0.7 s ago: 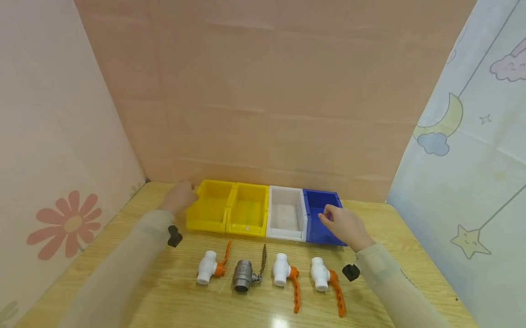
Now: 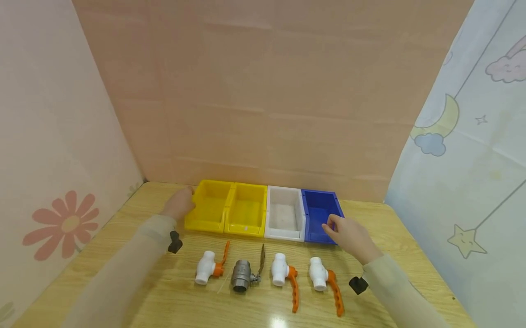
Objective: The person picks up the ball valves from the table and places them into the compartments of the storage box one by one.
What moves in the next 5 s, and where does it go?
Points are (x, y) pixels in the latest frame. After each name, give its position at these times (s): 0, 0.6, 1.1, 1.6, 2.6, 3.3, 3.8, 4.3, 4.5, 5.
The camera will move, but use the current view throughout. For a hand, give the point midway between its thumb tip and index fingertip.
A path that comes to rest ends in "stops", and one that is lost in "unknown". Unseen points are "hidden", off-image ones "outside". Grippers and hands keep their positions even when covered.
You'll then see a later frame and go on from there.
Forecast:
white ball valve with orange handle: (321, 274) (321, 274) (321, 274) (319, 273) (319, 272) (319, 270) (322, 265) (326, 243) (327, 230) (326, 212)
right hand: (332, 233) (325, 260) (314, 267) (315, 275) (317, 275) (315, 273) (317, 267) (322, 244) (323, 231) (325, 211)

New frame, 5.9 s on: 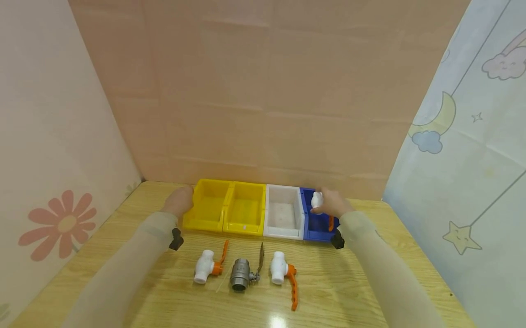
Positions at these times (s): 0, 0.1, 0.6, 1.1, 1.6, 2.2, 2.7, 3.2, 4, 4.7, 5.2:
white ball valve with orange handle: (320, 202) (319, 203) (316, 207) (316, 210) (314, 212) (314, 212) (313, 212) (313, 212) (317, 214) stops
right hand: (319, 202) (318, 204) (317, 209) (317, 211) (316, 213) (316, 214) (316, 213) (317, 211) (321, 201) (304, 234) (290, 252)

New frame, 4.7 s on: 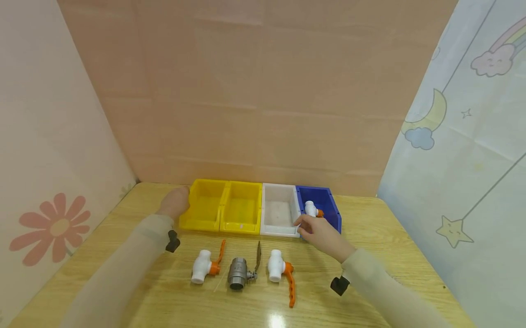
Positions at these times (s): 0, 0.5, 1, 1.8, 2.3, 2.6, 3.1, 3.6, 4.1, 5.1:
white ball valve with orange handle: (279, 267) (279, 267) (279, 267) (279, 265) (278, 266) (279, 265) (278, 266) (278, 266) (279, 261) (285, 208)
right hand: (301, 231) (287, 250) (276, 257) (275, 268) (275, 268) (275, 268) (275, 269) (275, 270) (276, 264) (282, 209)

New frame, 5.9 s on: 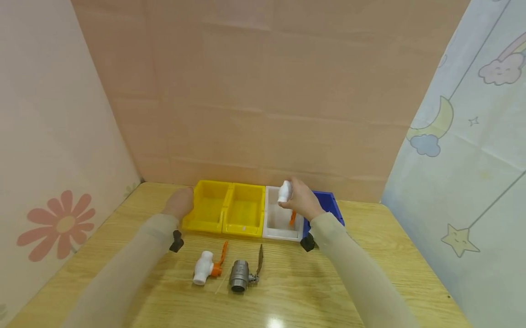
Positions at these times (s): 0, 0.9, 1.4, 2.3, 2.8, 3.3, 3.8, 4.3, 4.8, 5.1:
white ball valve with orange handle: (287, 193) (281, 202) (279, 204) (278, 208) (278, 209) stops
right hand: (286, 194) (281, 202) (279, 205) (278, 207) (278, 209) (278, 212) (277, 214) (278, 216) (279, 216) (278, 211)

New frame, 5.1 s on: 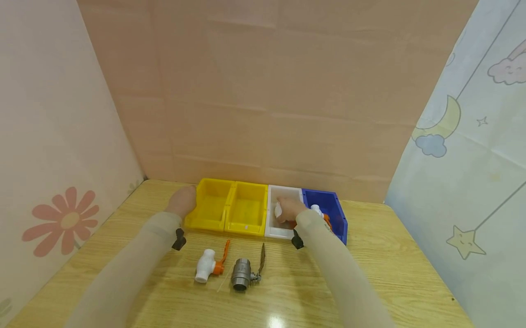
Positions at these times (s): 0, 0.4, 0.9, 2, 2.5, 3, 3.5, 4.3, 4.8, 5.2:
left hand: (193, 198) (193, 198) (193, 198) (193, 199) (196, 201) (231, 196) (263, 252) (257, 284) (255, 288) (252, 290)
right hand: (280, 211) (285, 197) (309, 207) (351, 228) stops

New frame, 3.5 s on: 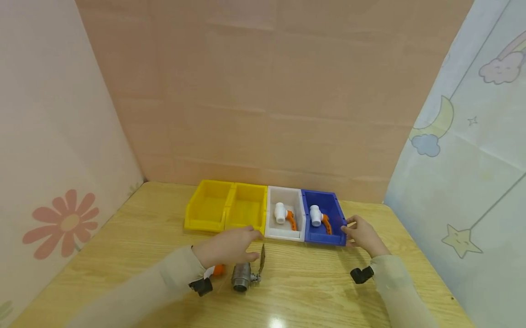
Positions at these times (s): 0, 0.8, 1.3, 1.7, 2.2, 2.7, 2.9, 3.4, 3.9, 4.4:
metal ball valve: (244, 275) (245, 275) (245, 275) (246, 275) (246, 275) (246, 276) (246, 276) (246, 277) (242, 245) (241, 204)
left hand: (264, 251) (259, 284) (256, 288) (254, 289) (253, 289) (253, 290) (253, 291) (253, 293) (248, 258) (246, 216)

